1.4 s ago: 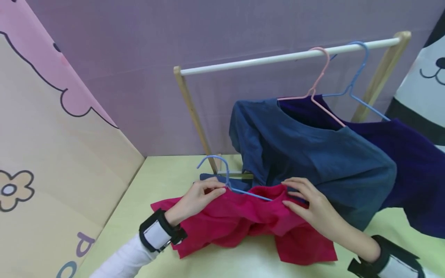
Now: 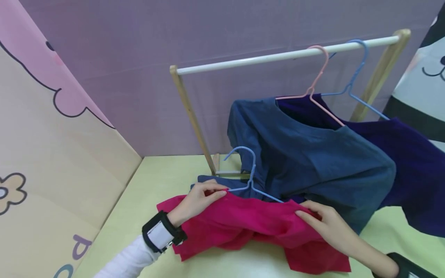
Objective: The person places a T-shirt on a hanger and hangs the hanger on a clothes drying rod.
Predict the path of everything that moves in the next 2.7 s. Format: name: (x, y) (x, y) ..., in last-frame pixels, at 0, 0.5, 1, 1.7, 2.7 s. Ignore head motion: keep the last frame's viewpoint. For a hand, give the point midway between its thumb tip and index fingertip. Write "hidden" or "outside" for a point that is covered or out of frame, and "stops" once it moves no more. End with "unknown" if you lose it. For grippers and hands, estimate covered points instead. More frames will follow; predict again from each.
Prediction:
magenta T-shirt: (254, 223) (259, 222) (266, 212) (277, 184) (292, 165)
blue hanger: (250, 184) (253, 181) (270, 159) (284, 113) (289, 93)
left hand: (228, 193) (224, 192) (211, 177) (210, 184) (212, 190)
right hand: (294, 212) (304, 210) (319, 194) (336, 155) (337, 128)

